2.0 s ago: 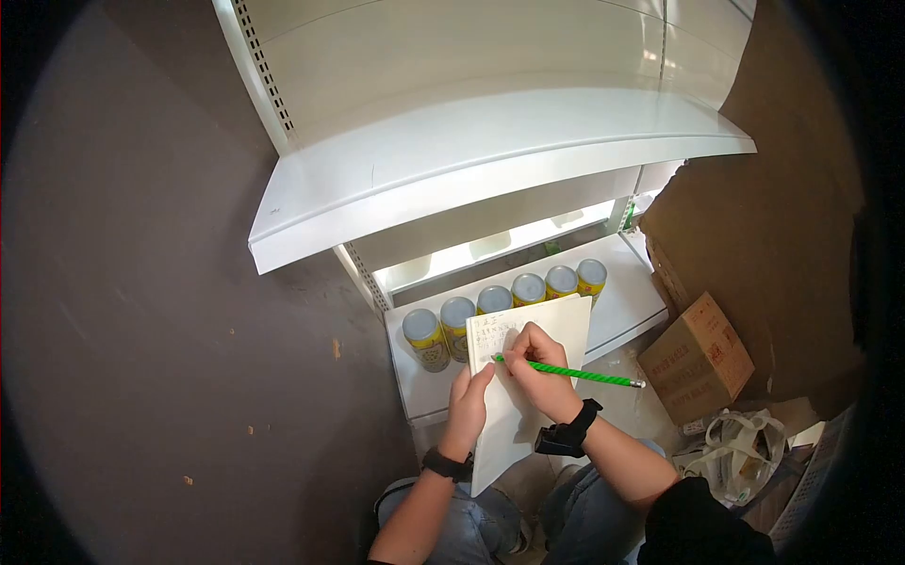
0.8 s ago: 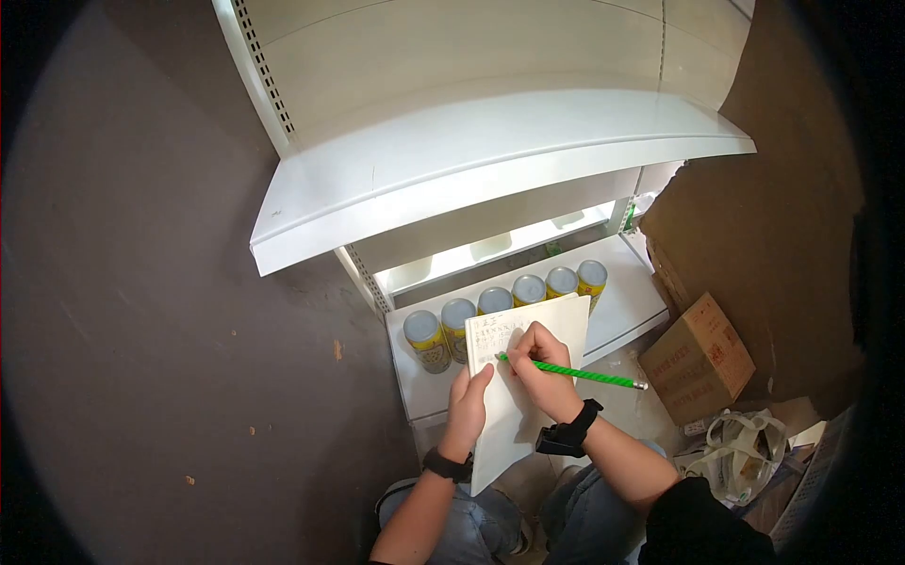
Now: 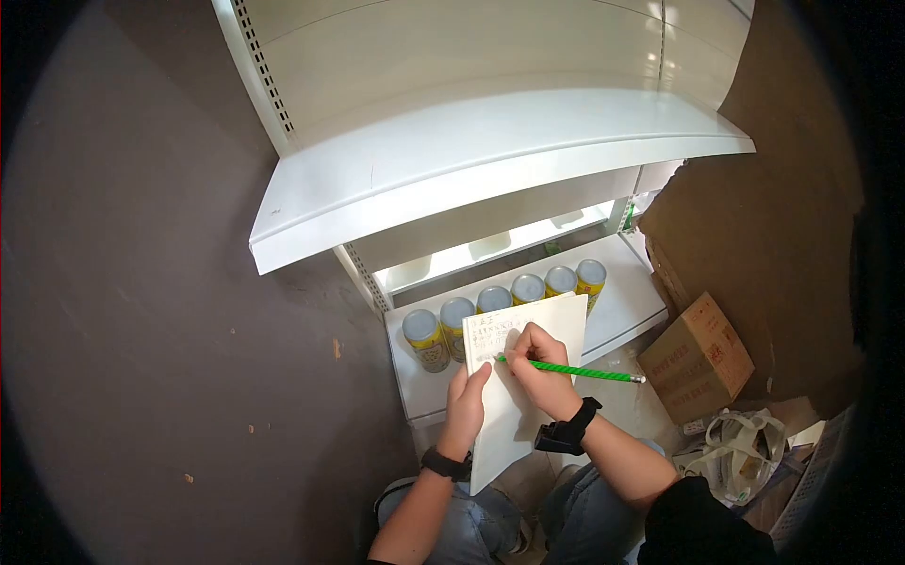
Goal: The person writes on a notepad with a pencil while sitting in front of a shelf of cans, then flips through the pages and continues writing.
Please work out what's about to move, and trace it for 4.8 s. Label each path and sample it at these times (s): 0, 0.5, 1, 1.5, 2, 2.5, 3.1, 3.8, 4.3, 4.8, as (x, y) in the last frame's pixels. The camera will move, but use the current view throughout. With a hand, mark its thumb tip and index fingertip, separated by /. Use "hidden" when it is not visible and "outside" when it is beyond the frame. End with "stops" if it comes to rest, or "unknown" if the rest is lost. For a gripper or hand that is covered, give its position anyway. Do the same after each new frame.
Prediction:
white paper notepad: (513, 381) (513, 382) (506, 376) (483, 357) (492, 365) (499, 368) (497, 370) (492, 367) (498, 370) (497, 377)
green pencil: (571, 370) (572, 369) (581, 363) (583, 326) (592, 335) (596, 335) (602, 340) (589, 342) (597, 343) (587, 335)
left hand: (484, 365)/(494, 351) (485, 365)/(495, 351) (470, 357)/(479, 346) (421, 348)/(438, 336) (444, 357)/(448, 342) (451, 361)/(453, 343) (447, 361)/(452, 344) (444, 356)/(445, 341) (448, 360)/(450, 344) (456, 367)/(458, 349)
right hand: (509, 354)/(523, 359) (511, 351)/(523, 358) (528, 330)/(537, 334) (553, 299)/(545, 303) (549, 308)/(546, 314) (556, 303)/(551, 302) (556, 302)/(547, 302) (551, 305)/(548, 297) (553, 308)/(547, 296) (547, 310)/(542, 310)

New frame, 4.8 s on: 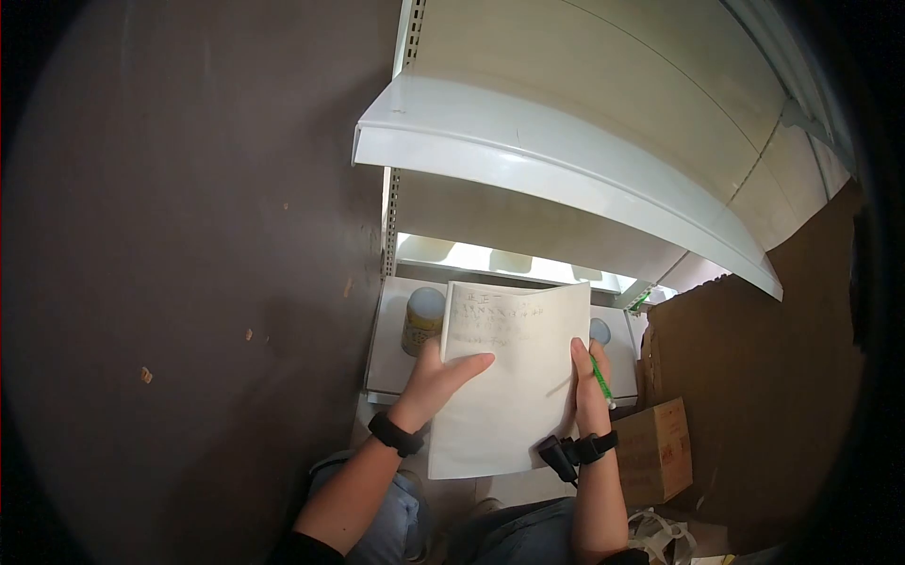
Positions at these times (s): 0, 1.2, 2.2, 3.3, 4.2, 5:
white paper notepad: (511, 383) (510, 388) (507, 372) (507, 369) (509, 360) (505, 355)
green pencil: (601, 380) (606, 392) (608, 401) (605, 395) (592, 390) (579, 387)
left hand: (488, 356)/(491, 340) (487, 363)/(488, 336) (473, 343)/(473, 328) (475, 345)/(474, 328) (469, 339)/(472, 322) (469, 337)/(469, 318)
right hand: (580, 341)/(569, 341) (583, 343)/(567, 338) (582, 354)/(581, 328) (578, 352)/(576, 326) (565, 347)/(579, 323) (554, 352)/(575, 327)

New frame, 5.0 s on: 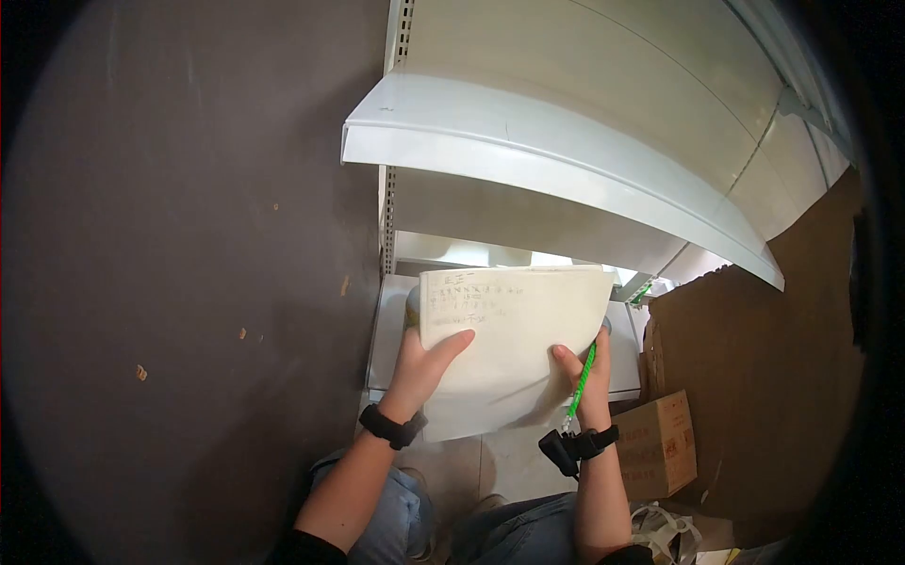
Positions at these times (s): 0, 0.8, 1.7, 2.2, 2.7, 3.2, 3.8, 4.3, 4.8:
white paper notepad: (506, 352) (508, 362) (505, 373) (507, 353) (505, 374) (509, 356) (504, 372) (511, 359) (507, 365)
left hand: (468, 335)/(469, 315) (477, 352)/(475, 325) (474, 349)/(472, 322) (468, 331)/(469, 316) (472, 343)/(467, 320) (474, 341)/(474, 321) (472, 343)/(470, 320) (480, 350)/(479, 325) (471, 336)/(471, 317)

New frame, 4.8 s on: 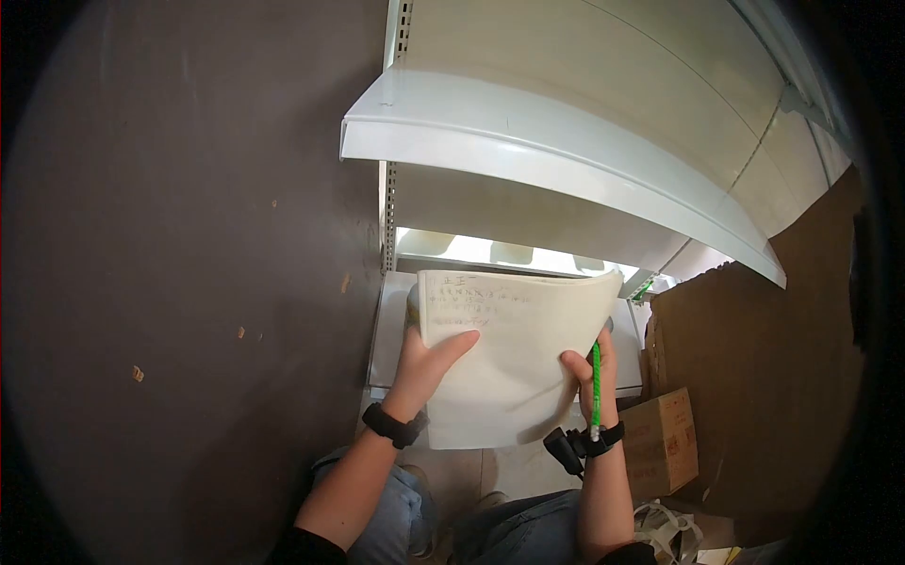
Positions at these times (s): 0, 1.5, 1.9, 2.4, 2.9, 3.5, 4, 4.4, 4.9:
white paper notepad: (508, 362) (506, 379) (514, 346) (569, 338) (662, 384) (665, 413) (663, 402) (650, 390) (648, 400)
green pencil: (595, 387) (588, 385) (580, 375) (650, 375) (665, 487) (665, 482) (677, 468) (678, 459) (666, 454)
left hand: (472, 332)/(471, 314) (483, 358)/(483, 328) (477, 334)/(473, 314) (521, 351)/(520, 345) (618, 397)/(613, 384) (631, 434)/(624, 429) (618, 425)/(611, 415) (614, 396)/(607, 389) (626, 390)/(620, 390)
right hand: (561, 351)/(579, 311) (553, 356)/(567, 321) (568, 335)/(582, 320) (647, 332)/(648, 328) (668, 455)/(668, 437) (670, 467)/(675, 457) (682, 443)/(681, 433) (679, 435)/(677, 421) (670, 430)/(669, 423)

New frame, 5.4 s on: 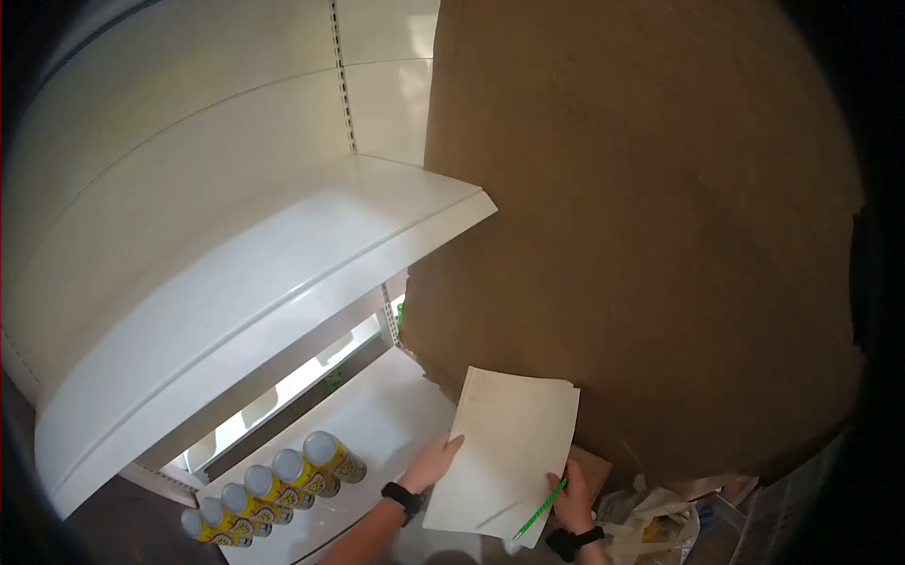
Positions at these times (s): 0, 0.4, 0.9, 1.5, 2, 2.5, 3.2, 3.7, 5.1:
white paper notepad: (506, 455) (499, 473) (493, 482) (471, 552) outside outside outside outside outside
green pencil: (542, 508) (539, 508) (525, 501) outside outside outside stops
left hand: (459, 438)/(462, 439) (455, 447)/(457, 448) (453, 477)/(455, 464) (395, 554)/(413, 540) outside (356, 564)/(387, 557) outside/(389, 558) outside outside
right hand: (551, 475)/(559, 458) (544, 482)/(551, 464) (540, 485)/(549, 471) (540, 563)/(547, 552) outside outside outside stops

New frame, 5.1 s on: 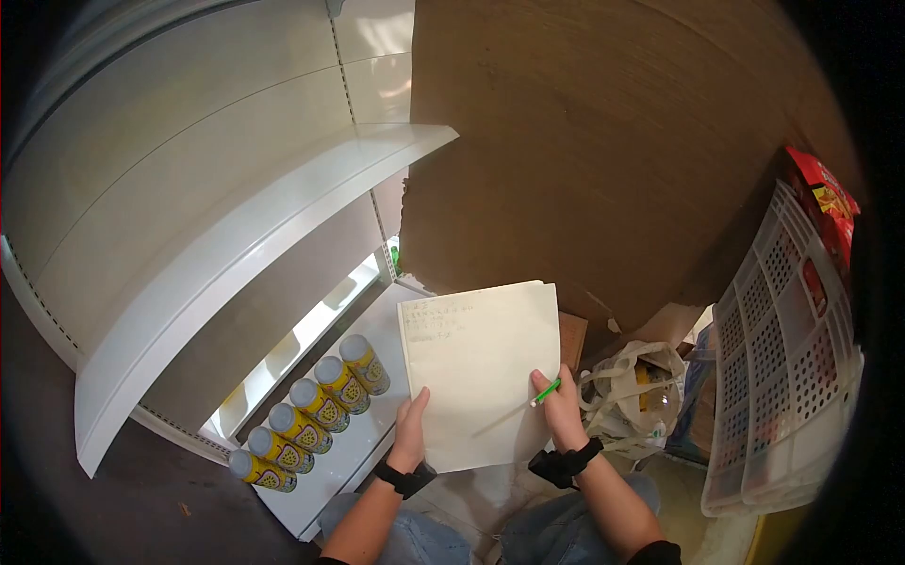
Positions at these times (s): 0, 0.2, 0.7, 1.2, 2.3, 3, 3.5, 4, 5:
green pencil: (547, 391) (548, 390) (549, 399) (539, 402) (540, 397) (538, 394) (542, 390) (521, 410) (555, 394)
left hand: (424, 390)/(440, 388) (423, 389)/(440, 387) (423, 389)/(443, 386) (418, 390)/(442, 384) (430, 394)/(442, 385) (434, 401)/(442, 387) (436, 402)/(441, 386) (442, 403)/(446, 393) (431, 393)/(441, 385)
right hand: (536, 373)/(538, 370) (535, 371)/(537, 369) (525, 378)/(526, 368) (516, 382)/(519, 373) (532, 373)/(535, 361) (532, 373)/(536, 364) (533, 372)/(535, 363) (522, 385)/(529, 378) (537, 367)/(535, 367)

